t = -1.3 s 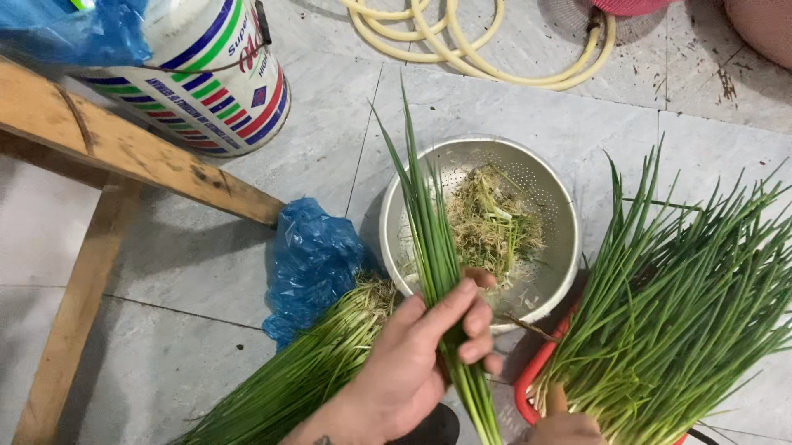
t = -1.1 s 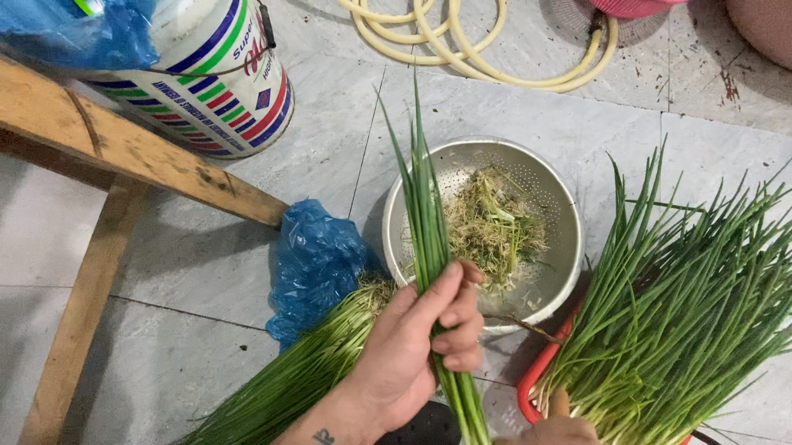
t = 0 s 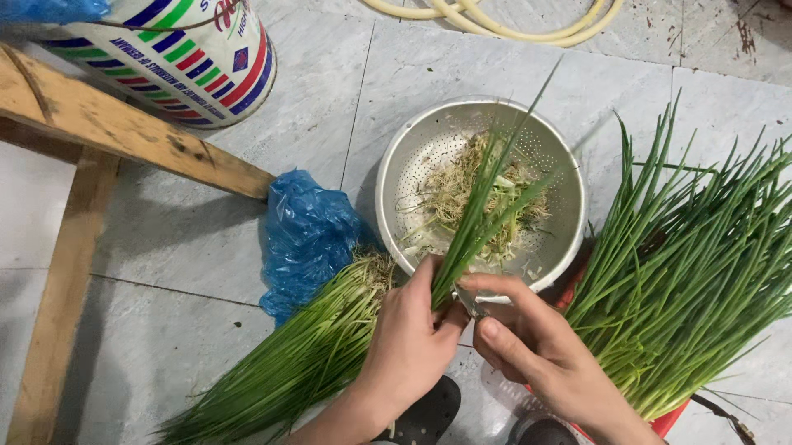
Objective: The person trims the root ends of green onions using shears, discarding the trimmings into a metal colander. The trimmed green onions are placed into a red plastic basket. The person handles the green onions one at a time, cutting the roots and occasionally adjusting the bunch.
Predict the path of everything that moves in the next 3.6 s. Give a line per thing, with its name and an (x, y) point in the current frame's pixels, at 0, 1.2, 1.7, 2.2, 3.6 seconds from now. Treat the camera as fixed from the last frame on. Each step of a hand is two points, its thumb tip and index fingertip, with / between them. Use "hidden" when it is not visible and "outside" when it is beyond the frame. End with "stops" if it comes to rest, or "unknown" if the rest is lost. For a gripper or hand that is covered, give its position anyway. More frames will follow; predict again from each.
small bunch of green onions: (460, 251) (472, 263) (476, 269) (476, 270) (459, 267)
small metal shears: (468, 302) (555, 269) (562, 279) (552, 288) (515, 278)
left hand: (459, 306)/(457, 288) (447, 305)/(476, 320) (448, 304)/(458, 340) (447, 310)/(450, 347) (445, 304)/(461, 335)
right hand: (485, 326)/(458, 288) (575, 294)/(542, 230) (583, 304)/(549, 211) (571, 315)/(538, 220) (530, 305)/(505, 264)

